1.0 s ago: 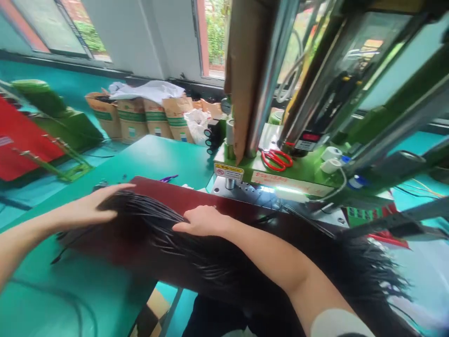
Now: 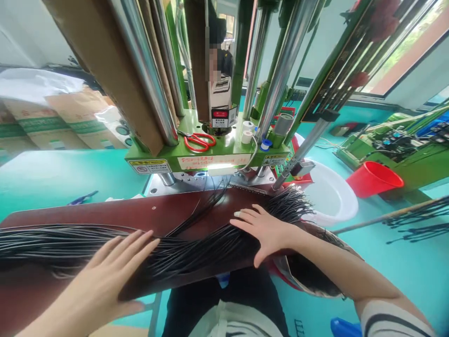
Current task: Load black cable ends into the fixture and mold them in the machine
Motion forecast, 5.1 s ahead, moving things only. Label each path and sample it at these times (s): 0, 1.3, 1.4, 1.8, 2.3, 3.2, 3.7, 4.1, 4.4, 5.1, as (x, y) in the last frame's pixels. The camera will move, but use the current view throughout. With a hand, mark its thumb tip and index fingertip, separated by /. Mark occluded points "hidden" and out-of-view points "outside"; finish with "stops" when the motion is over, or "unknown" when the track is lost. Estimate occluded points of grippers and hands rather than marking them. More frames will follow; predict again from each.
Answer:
large bundle of black cables: (158, 255) (157, 229) (153, 230) (157, 221) stops
small bunch of black cables with metal plugs: hidden hidden hidden hidden hidden hidden (203, 216) (190, 221) (172, 198) (220, 244)
right hand: (254, 262)/(232, 218) (243, 241)/(233, 221) (256, 237)/(243, 211) (270, 218)/(262, 211) (273, 218)/(268, 207) (209, 242)/(199, 232) (249, 194)/(248, 185) (285, 218)/(270, 213) (260, 205)/(231, 203) (285, 235)/(276, 234)

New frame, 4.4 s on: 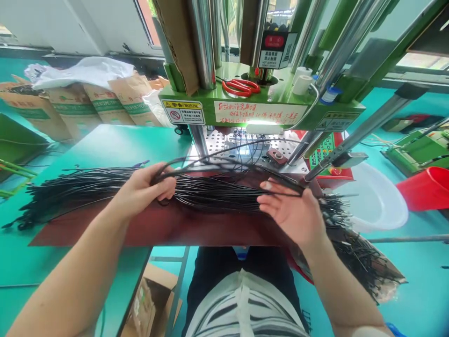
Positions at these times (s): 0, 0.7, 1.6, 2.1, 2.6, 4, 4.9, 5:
small bunch of black cables with metal plugs: (217, 164) (254, 217) (236, 225) (217, 236) (253, 241) (282, 252) (246, 243) (253, 246)
left hand: (174, 177)/(171, 180) (227, 215)/(232, 216) (202, 214)/(208, 216) (191, 229)/(201, 222) (228, 247)/(230, 232) (298, 208)/(292, 218) (262, 198)/(257, 206) (274, 206)/(268, 215)
right hand: (309, 182)/(272, 178) (332, 219)/(321, 216) (308, 233)/(304, 232) (285, 226)/(270, 218) (349, 204)/(341, 198) (276, 191)/(261, 194) (300, 198)/(292, 195) (296, 205)/(287, 199)

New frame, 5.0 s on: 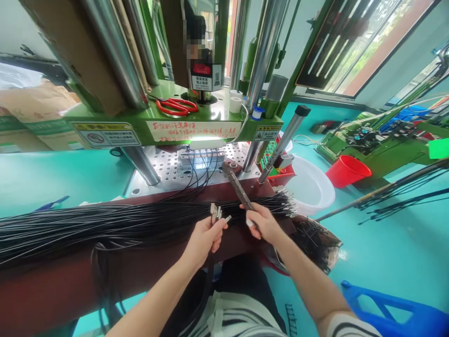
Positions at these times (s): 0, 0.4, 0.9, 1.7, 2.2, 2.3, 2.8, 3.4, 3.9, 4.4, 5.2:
small bunch of black cables with metal plugs: (210, 267) (221, 272) (211, 271) (212, 273) (210, 275) (209, 275) (207, 276) stops
metal fixture bar: (240, 192) (236, 195) (238, 199) (227, 200) (226, 202) (224, 202) (226, 202) (221, 206) (221, 207) (221, 208) (219, 211)
left hand: (227, 219)/(224, 228) (243, 222)/(237, 231) (222, 211)/(221, 216) (226, 214)/(225, 219) (231, 219)/(224, 225) (230, 219)/(224, 225) (214, 207)/(213, 213) (220, 213)/(217, 221) (215, 211)/(212, 225) (215, 212)/(206, 228) (202, 207)/(199, 228)
right hand: (248, 211)/(241, 207) (247, 213)/(236, 212) (246, 214)/(238, 206) (241, 218)/(235, 206) (240, 217)/(233, 207) (239, 217)/(232, 207) (240, 217)/(233, 206) (235, 222)/(229, 209) (237, 222)/(229, 211) stops

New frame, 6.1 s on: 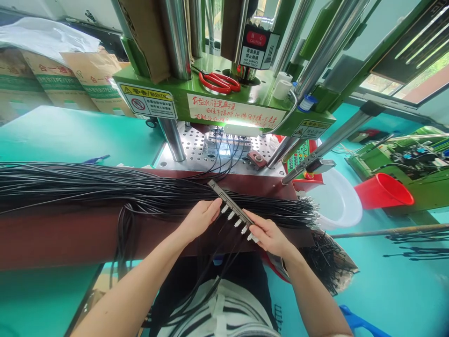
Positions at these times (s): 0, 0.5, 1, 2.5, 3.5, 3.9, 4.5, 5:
small bunch of black cables with metal plugs: (214, 260) (213, 262) (218, 253) (257, 245) (269, 229) (255, 232) (258, 220) (258, 220)
metal fixture bar: (232, 205) (237, 203) (283, 200) (357, 226) (293, 186) (247, 186) stops
single black cable with metal plug: hidden (204, 229) (96, 201) (289, 190) hidden hidden hidden hidden
left hand: (223, 198)/(211, 218) (212, 219)/(207, 218) (37, 182)/(46, 170) (314, 202)/(310, 197) (261, 181)/(260, 181) (218, 167)/(215, 164) (233, 170)/(224, 163) (233, 169)/(223, 163)
right hand: (251, 226)/(242, 210) (255, 222)/(247, 208) (287, 224)/(286, 207) (354, 259)/(352, 235) (305, 205)/(292, 191) (271, 194)/(261, 191) unknown

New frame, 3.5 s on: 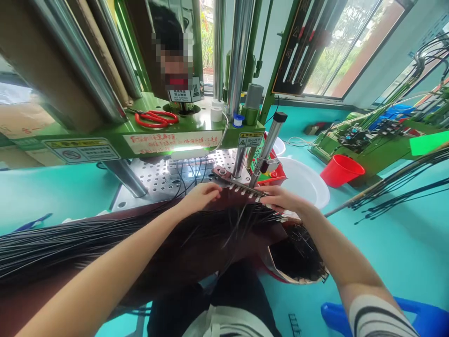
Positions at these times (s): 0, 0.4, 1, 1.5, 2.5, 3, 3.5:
small bunch of black cables with metal plugs: (235, 234) (227, 242) (229, 229) stops
metal fixture bar: (246, 189) (211, 201) (214, 203) stops
set of black cables with molded ends: (191, 175) (191, 175) (191, 178) (190, 177) (191, 176) (190, 176) (190, 188)
left hand: (220, 192)/(222, 193) (182, 190)/(179, 188) (198, 189)/(188, 185) (198, 188)/(188, 185) (197, 188)/(187, 186) (195, 184)/(185, 181) (178, 180)/(199, 179)
right hand: (260, 202)/(251, 193) (235, 201)/(228, 201) unknown

